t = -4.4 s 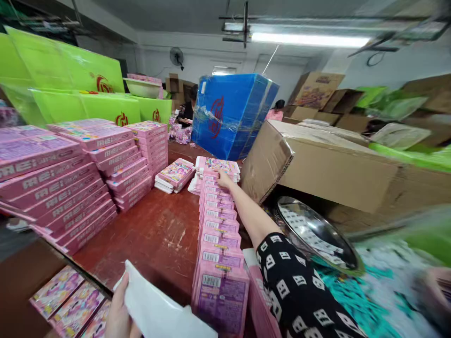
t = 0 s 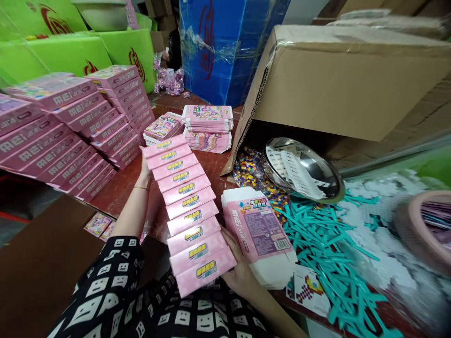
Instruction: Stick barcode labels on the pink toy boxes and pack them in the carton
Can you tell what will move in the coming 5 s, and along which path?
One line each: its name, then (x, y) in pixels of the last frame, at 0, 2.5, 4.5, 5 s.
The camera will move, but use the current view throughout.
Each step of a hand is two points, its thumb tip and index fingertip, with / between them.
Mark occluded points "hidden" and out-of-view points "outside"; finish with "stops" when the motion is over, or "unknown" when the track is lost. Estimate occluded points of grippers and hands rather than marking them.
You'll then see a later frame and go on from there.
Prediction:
row of pink toy boxes: (187, 208) (193, 221) (198, 185) (203, 179)
left hand: (142, 149)/(163, 146) (165, 165)/(177, 165) unknown
right hand: (214, 265)/(223, 232) (212, 273)/(222, 245) (198, 225)/(205, 209) (316, 176)/(326, 170)

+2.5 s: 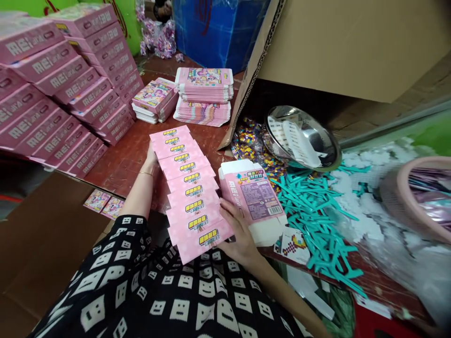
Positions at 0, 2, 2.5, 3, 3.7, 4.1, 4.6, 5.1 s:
row of pink toy boxes: (190, 191) (195, 158) (194, 145) stops
white barcode label sheet: (296, 143) (296, 143) (299, 136) (314, 134) (253, 190) (229, 196) (224, 179) (215, 192)
right hand: (210, 235)/(219, 208) (195, 195)/(201, 181) (315, 142)/(326, 135) (377, 196)/(379, 185) (273, 206)/(297, 197) (277, 189)/(271, 195) (268, 187)/(258, 195) (252, 199)/(244, 201)

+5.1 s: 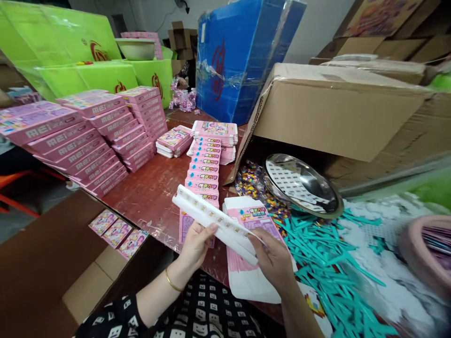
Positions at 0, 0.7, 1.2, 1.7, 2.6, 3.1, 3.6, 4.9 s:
white barcode label sheet: (217, 223) (199, 218) (200, 216) (178, 220) (170, 220) (173, 220) (179, 215) (170, 217)
left hand: (217, 223)/(215, 217) (218, 220)/(208, 213) (219, 218)/(210, 210) (196, 219)/(190, 214) (185, 217)/(178, 210) (187, 217)/(182, 212) (191, 211)/(190, 209) (176, 209)/(178, 210)
right hand: (251, 235)/(244, 236) (244, 233)/(244, 238) (247, 226)/(247, 222) (205, 219)/(208, 194) (202, 188)/(203, 189) (204, 193)/(207, 183) (210, 216)/(208, 216) (204, 169)/(205, 170)

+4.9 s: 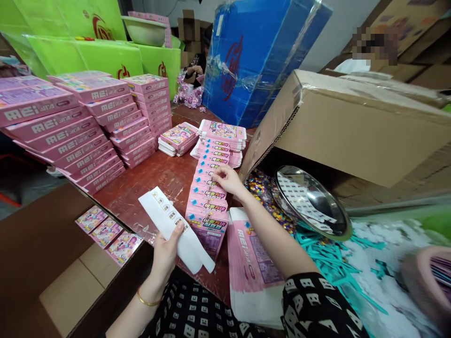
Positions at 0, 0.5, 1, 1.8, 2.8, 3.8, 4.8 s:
white barcode label sheet: (175, 229) (182, 231) (194, 231) (190, 230) (182, 230) (198, 242) (158, 184)
left hand: (183, 221)/(182, 220) (189, 225)/(188, 222) (198, 219)/(196, 219) (194, 218)/(195, 219) (178, 211)/(179, 212) (198, 229)/(199, 232) (162, 169)/(166, 168)
right hand: (213, 176)/(214, 177) (204, 211)/(207, 210) (218, 233)/(214, 235) (213, 238)/(209, 235) (214, 160)/(216, 160) (215, 157)/(217, 160) (217, 156)/(220, 158)

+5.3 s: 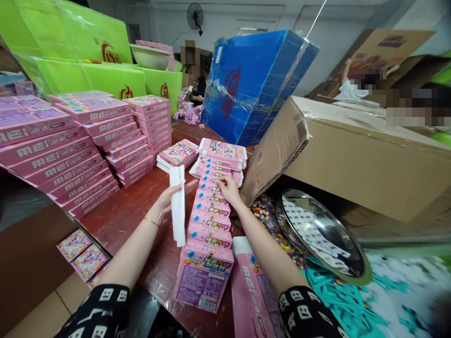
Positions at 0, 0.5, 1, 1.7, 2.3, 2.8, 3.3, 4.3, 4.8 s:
white barcode label sheet: (178, 204) (185, 193) (161, 215) (196, 286) (203, 312) (177, 300) (165, 282) (161, 276) (180, 289)
left hand: (185, 184)/(189, 183) (187, 174)/(195, 172) (156, 191)/(160, 189) (192, 260)/(190, 259) (201, 269)/(198, 261) (160, 258)/(161, 250) (151, 246)/(151, 240) (148, 244)/(149, 240) (165, 259)/(167, 256)
right hand: (215, 180)/(217, 182) (216, 179)/(217, 181) (214, 183)/(214, 173) (214, 277)/(210, 285) (214, 286)/(223, 287) (222, 175)/(220, 162) (217, 176)/(215, 164) (227, 170)/(225, 156) (217, 207)/(216, 194)

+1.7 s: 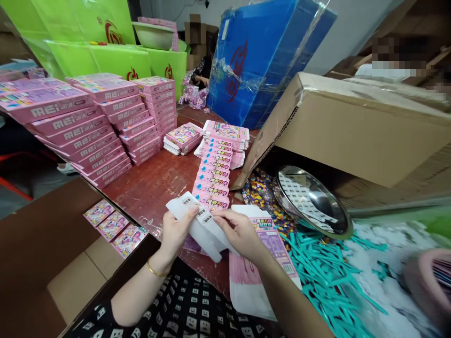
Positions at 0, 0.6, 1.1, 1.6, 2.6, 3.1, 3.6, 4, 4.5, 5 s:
white barcode label sheet: (199, 223) (203, 236) (184, 233) (175, 227) (172, 222) (186, 226) (207, 246) (212, 247) (207, 244) (203, 240)
left hand: (196, 207)/(194, 209) (202, 210)/(200, 209) (171, 204)/(171, 204) (163, 201)/(163, 200) (160, 198)/(160, 199) (175, 205)/(176, 208) (202, 215)/(201, 219) (205, 219)/(206, 219) (205, 219)/(204, 221) (201, 219)/(197, 226)
right hand: (212, 217)/(209, 222) (212, 221)/(217, 213) (223, 150)/(221, 138) (219, 154)/(217, 142) (228, 147)/(227, 134) (216, 167)/(215, 159) (215, 223)/(210, 220) (220, 224)/(217, 225) (213, 218)/(233, 194) (210, 213)/(220, 195)

